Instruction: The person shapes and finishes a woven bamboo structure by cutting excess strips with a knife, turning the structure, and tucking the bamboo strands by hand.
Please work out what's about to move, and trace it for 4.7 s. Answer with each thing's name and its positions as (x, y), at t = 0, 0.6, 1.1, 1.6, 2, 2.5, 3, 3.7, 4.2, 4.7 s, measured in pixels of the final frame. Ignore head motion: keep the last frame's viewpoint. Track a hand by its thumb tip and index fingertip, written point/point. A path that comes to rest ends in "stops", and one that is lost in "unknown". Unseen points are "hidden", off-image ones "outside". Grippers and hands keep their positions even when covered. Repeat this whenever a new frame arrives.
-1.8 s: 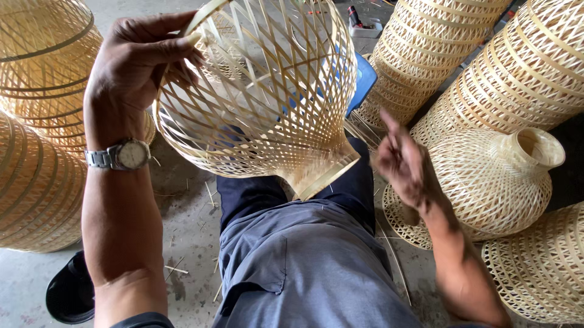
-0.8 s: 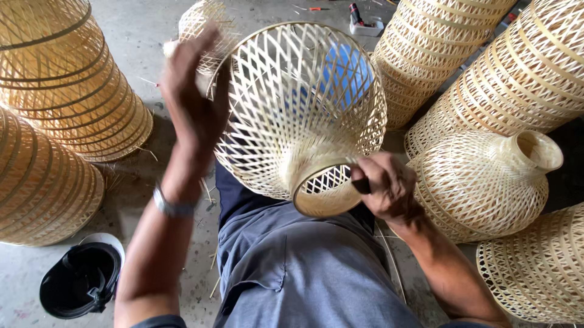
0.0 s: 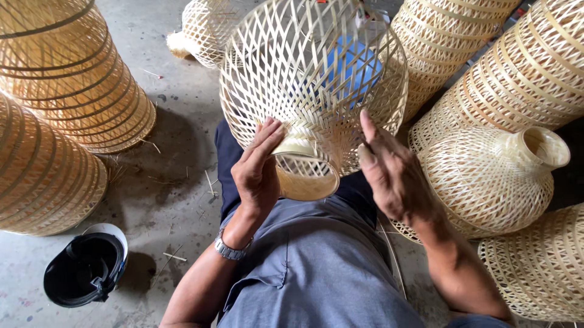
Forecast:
open-weave bamboo lampshade: (313, 96) (304, 89) (299, 87) (299, 91) (300, 103) (309, 98) (306, 97) (299, 91) (278, 83) (268, 84)
wooden-handled knife: (367, 152) (347, 135) (382, 145) (416, 154) (443, 156) (453, 179) (442, 173) (439, 175) (353, 124) (339, 121)
left hand: (273, 144)/(281, 132) (284, 151)/(293, 139) (278, 151)/(289, 140) (275, 147)/(285, 137) (271, 152)/(286, 143) (266, 144)/(275, 136) (265, 148)/(276, 137) (272, 152)/(284, 142) (283, 163)/(289, 148) (280, 173)/(290, 154)
right hand: (373, 154)/(368, 113) (336, 143)/(337, 98) (330, 145)/(320, 113) (338, 138)/(320, 114) (346, 109)/(340, 84) (340, 152)/(331, 114) (335, 150)/(322, 115) (331, 141)/(328, 95) (326, 122)/(331, 121) (329, 124)/(335, 130)

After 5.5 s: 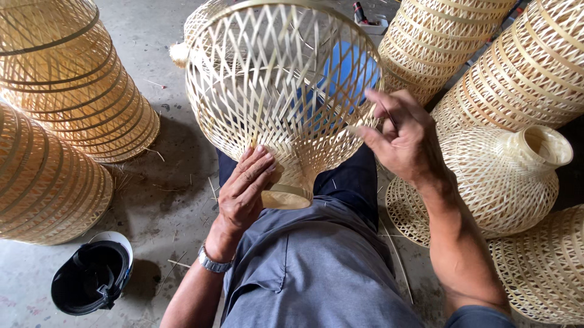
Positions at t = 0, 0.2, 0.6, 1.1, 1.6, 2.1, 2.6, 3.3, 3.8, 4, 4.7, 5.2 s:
open-weave bamboo lampshade: (285, 100) (295, 110) (310, 127) (324, 131) (319, 106) (314, 114) (313, 118) (305, 118) stops
wooden-handled knife: (394, 134) (408, 136) (437, 141) (426, 135) (424, 140) (364, 155) (349, 154) (361, 159) (359, 161) (345, 162) (362, 157) (357, 168)
left hand: (265, 174)/(273, 164) (266, 178)/(274, 166) (263, 186)/(269, 173) (251, 196)/(228, 178) (259, 156)/(248, 145) (259, 152)/(243, 145) (260, 158)/(246, 150) (252, 156)/(236, 148) (250, 158)/(236, 149) (251, 160)/(236, 150) (256, 166)/(238, 158) (253, 165)/(237, 157)
right hand: (358, 126)/(371, 94) (343, 138)/(359, 94) (387, 91)/(390, 93) (385, 111)/(386, 118) (407, 101)/(409, 111) (341, 156)/(347, 139) (333, 159)/(336, 140) (338, 165)/(347, 141) (335, 163)/(340, 143) (328, 168)/(329, 139) (336, 161)/(349, 135) (334, 166)/(343, 144)

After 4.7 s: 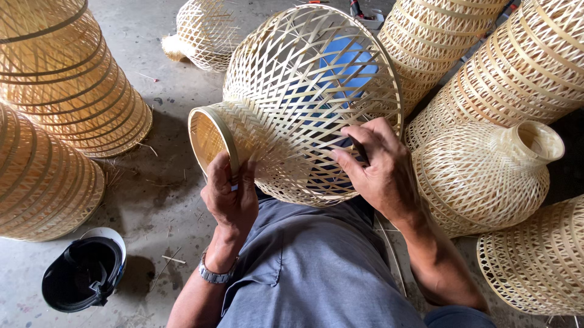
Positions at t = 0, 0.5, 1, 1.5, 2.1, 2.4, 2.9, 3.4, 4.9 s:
wooden-handled knife: (359, 150) (354, 162) (359, 151) (357, 153) (390, 154) (376, 154) (364, 147) (376, 164) (348, 155)
left hand: (251, 160)/(233, 152) (249, 159)/(232, 151) (250, 164)/(232, 154) (254, 165)/(237, 155) (236, 158)/(221, 148) (238, 155)/(224, 147) (238, 157)/(227, 148) (241, 151)/(242, 149) (233, 143)/(231, 146)
right hand: (332, 155)/(345, 128) (331, 161)/(339, 138) (329, 158)/(346, 123) (329, 158)/(343, 134) (353, 150)/(367, 127) (343, 151)/(355, 119) (337, 158)/(346, 127) (342, 165)/(356, 140) (322, 166)/(336, 135)

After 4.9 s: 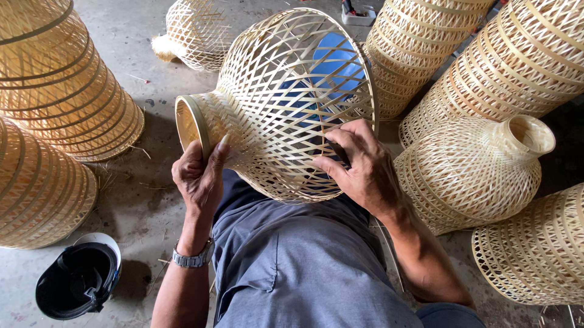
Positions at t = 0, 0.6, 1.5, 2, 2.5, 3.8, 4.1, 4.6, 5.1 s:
open-weave bamboo lampshade: (287, 109) (286, 111) (284, 106) (284, 108) (280, 104) (281, 104) (279, 125) (285, 128) (286, 127)
wooden-handled knife: (340, 153) (340, 156) (375, 176) (370, 177) (371, 172) (357, 136) (384, 138) stops
left hand: (224, 145)/(222, 148) (227, 145)/(224, 149) (223, 104)/(221, 113) (226, 105)/(221, 118) (222, 108)/(209, 133) (215, 119)/(200, 138) (214, 78)/(197, 103) (227, 75)/(203, 99) (230, 76)/(205, 100)
right hand: (315, 165)/(328, 134) (315, 165)/(331, 140) (308, 172)/(313, 132) (303, 174)/(314, 132) (310, 167)/(318, 121) (331, 152)/(330, 117) (336, 183)/(323, 129) (336, 193)/(330, 137) (335, 192)/(332, 141)

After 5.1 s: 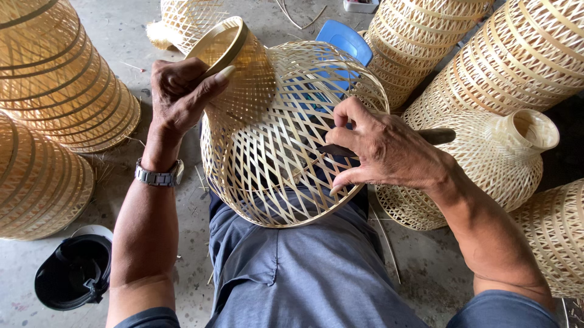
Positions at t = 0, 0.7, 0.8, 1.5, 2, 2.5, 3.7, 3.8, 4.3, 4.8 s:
open-weave bamboo lampshade: (285, 128) (291, 130) (292, 131) (292, 135) (290, 134) (296, 101) (292, 104) (291, 108) (289, 111) (290, 114)
wooden-handled knife: (385, 143) (355, 166) (351, 168) (362, 167) (334, 174) (398, 178) (394, 153) (392, 152) (384, 153) (381, 157)
left hand: (226, 74)/(201, 99) (271, 59)/(256, 76) (276, 58)/(269, 65) (290, 64)/(271, 69) (284, 62)/(276, 65) (251, 46)/(220, 68) (261, 44)/(251, 34) (266, 46)/(255, 35) (260, 50)/(253, 41) (262, 55)/(255, 43)
right hand: (335, 194)/(333, 142) (306, 179)/(309, 163) (307, 179)/(304, 166) (309, 181)/(309, 178) (324, 161)/(327, 156) (389, 149)/(382, 143) (338, 179)/(340, 126) (336, 184)/(334, 128) (328, 188)/(334, 133) (326, 193)/(331, 141)

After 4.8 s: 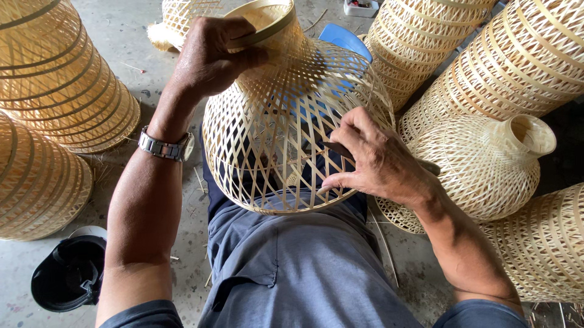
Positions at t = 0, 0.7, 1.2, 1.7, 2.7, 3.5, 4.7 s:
open-weave bamboo lampshade: (292, 114) (305, 95) (301, 103) (291, 115) (293, 140) (294, 145) (315, 92)
wooden-handled knife: (381, 157) (407, 163) (397, 155) (388, 158) (376, 179) (385, 197) (403, 171)
left hand: (265, 56)/(258, 44) (229, 49)/(222, 50) (244, 38)/(238, 40) (255, 45)/(244, 42) (272, 76)/(260, 76) (275, 83)/(270, 80) (241, 54)/(225, 65)
right hand: (327, 192)/(333, 140) (397, 134)/(388, 123) (375, 161)/(383, 168) (351, 176)/(360, 139) (328, 213)/(325, 163) (307, 252)/(301, 182) (388, 146)/(384, 138)

